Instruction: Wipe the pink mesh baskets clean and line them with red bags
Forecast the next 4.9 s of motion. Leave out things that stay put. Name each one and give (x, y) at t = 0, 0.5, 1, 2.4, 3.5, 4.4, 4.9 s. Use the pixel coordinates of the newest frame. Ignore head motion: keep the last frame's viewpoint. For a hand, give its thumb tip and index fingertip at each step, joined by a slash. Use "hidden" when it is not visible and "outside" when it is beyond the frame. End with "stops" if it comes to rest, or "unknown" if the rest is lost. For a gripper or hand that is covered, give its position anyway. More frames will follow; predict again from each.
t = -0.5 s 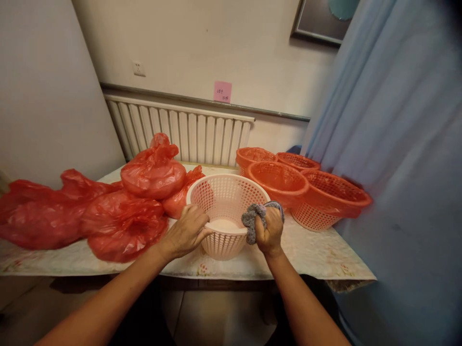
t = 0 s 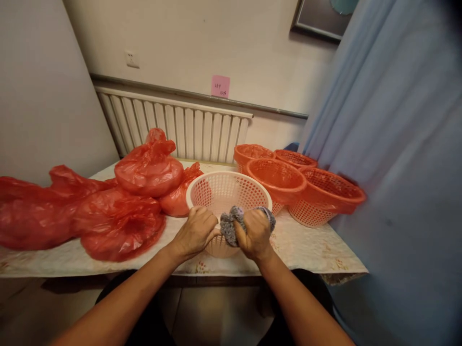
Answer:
pale pink mesh basket: (228, 209) (226, 213) (229, 207) (229, 217) (225, 239) (230, 236) (229, 232)
grey cleaning cloth: (244, 223) (255, 216) (231, 230) hidden (260, 214) (236, 269) (222, 300)
left hand: (220, 230)/(212, 231) (216, 230)/(208, 226) (212, 227)/(209, 234) (201, 215)/(203, 191) (214, 269)/(229, 242) stops
right hand: (236, 220)/(240, 228) (263, 205)/(257, 207) (233, 226)/(235, 234) unknown

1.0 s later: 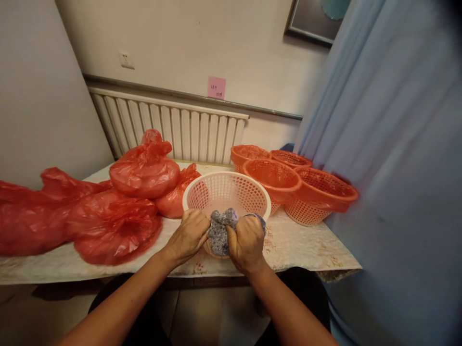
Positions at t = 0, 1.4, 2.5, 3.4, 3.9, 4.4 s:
pale pink mesh basket: (226, 208) (227, 217) (222, 239) (227, 236) (226, 232) (229, 232)
grey cleaning cloth: (228, 230) hidden (257, 214) (233, 269) (220, 300) (245, 266)
left hand: (209, 228)/(206, 234) (198, 215)/(199, 192) (211, 270)/(226, 242) (212, 265)/(227, 241) (212, 267)/(227, 242) (213, 263)/(228, 240)

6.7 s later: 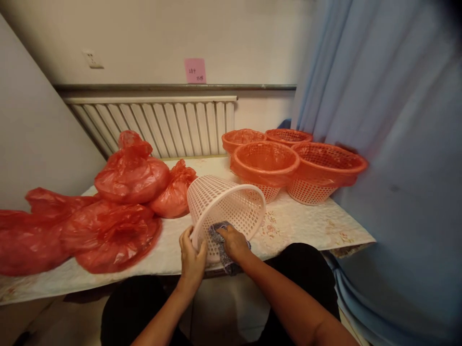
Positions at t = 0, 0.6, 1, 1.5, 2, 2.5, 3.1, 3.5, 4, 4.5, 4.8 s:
pale pink mesh basket: (224, 214) (229, 214) (235, 213) (233, 213) (231, 212) (233, 213) (233, 212) (236, 216) (234, 214) (241, 217) (238, 219)
grey cleaning cloth: (227, 246) (223, 247) (237, 242) (225, 243) (224, 253) (227, 237) (220, 244) (227, 240) (218, 250) (232, 234) (224, 255)
left hand: (204, 239)/(194, 227) (210, 240)/(207, 246) (216, 244)/(212, 243) (212, 249)/(211, 254) (213, 247)/(214, 247) (211, 235)/(210, 235) (211, 249)/(210, 250) (207, 237)/(205, 236) (210, 251)/(207, 254) (212, 245)/(209, 243) (212, 258)/(208, 256)
right hand: (227, 239)/(217, 231) (226, 241)/(216, 233) (238, 229)/(231, 220) (231, 241)/(221, 227) (219, 244)/(214, 223) (234, 238)/(224, 226) (225, 248)/(214, 232) (234, 239)/(224, 227) (217, 249)/(213, 228) (236, 238)/(228, 227) (224, 243)/(218, 232)

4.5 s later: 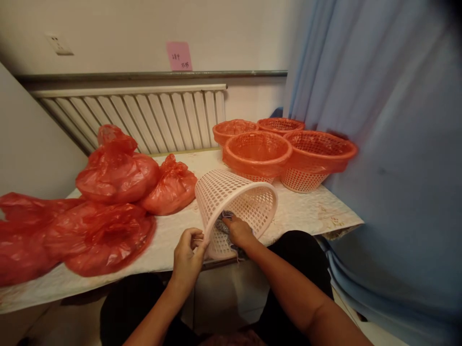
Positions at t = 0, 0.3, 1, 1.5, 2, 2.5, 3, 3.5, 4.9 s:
pale pink mesh basket: (234, 210) (231, 212) (234, 216) (230, 213) (223, 220) (223, 222) (222, 223) (208, 221) (199, 232)
grey cleaning cloth: (227, 227) (220, 248) (234, 240) (217, 269) (251, 245) (206, 223) (271, 213) (254, 231) (274, 224)
left hand: (206, 240)/(203, 238) (207, 253)/(203, 251) (202, 240)/(206, 227) (207, 246)/(210, 229) (200, 253)/(204, 235) (200, 252)/(206, 239) (200, 258)/(204, 240) (169, 250)/(170, 245) (190, 227)/(197, 224)
right hand: (230, 231)/(223, 221) (219, 237)/(212, 227) (231, 230)/(223, 221) (208, 235)/(207, 228) (255, 234)/(256, 219) (218, 228)/(207, 223) (269, 218)/(271, 209) (252, 232)/(254, 224) (271, 224)/(279, 214)

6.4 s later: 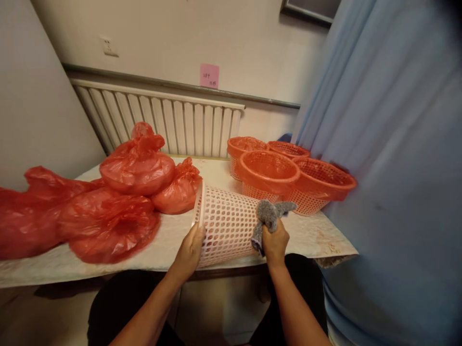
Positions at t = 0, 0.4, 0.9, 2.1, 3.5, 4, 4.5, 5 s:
pale pink mesh basket: (227, 225) (233, 225) (230, 227) (224, 241) hidden hidden (219, 232) (223, 234)
grey cleaning cloth: (269, 220) (211, 221) (232, 204) (238, 221) hidden hidden (237, 215) (240, 214)
small filled red bag: (178, 189) (178, 189) (178, 189) (177, 188) (163, 184) stops
knotted round filled red bag: (138, 165) (138, 165) (138, 165) (138, 165) (120, 167) (114, 166) (109, 161) (109, 161)
left hand: (205, 225)/(213, 223) (204, 231)/(211, 226) (207, 247)/(215, 241) (178, 204)/(185, 196) (175, 195)/(174, 191) (171, 196)/(176, 186) (178, 214)/(188, 214) (213, 230)/(217, 223)
right hand: (267, 225)/(265, 219) (209, 236)/(205, 221) (234, 209)/(230, 205) (234, 232)/(236, 219) unknown

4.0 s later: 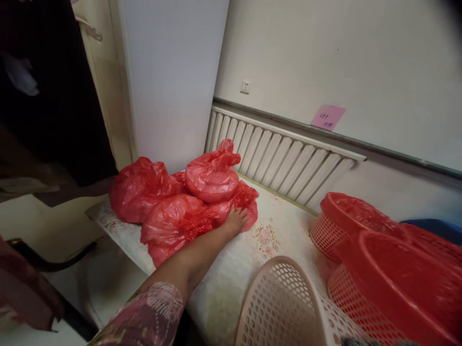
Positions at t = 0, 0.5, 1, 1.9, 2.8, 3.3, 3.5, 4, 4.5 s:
left hand: (243, 227)/(251, 218) (292, 327)/(296, 321) outside outside outside outside outside outside outside

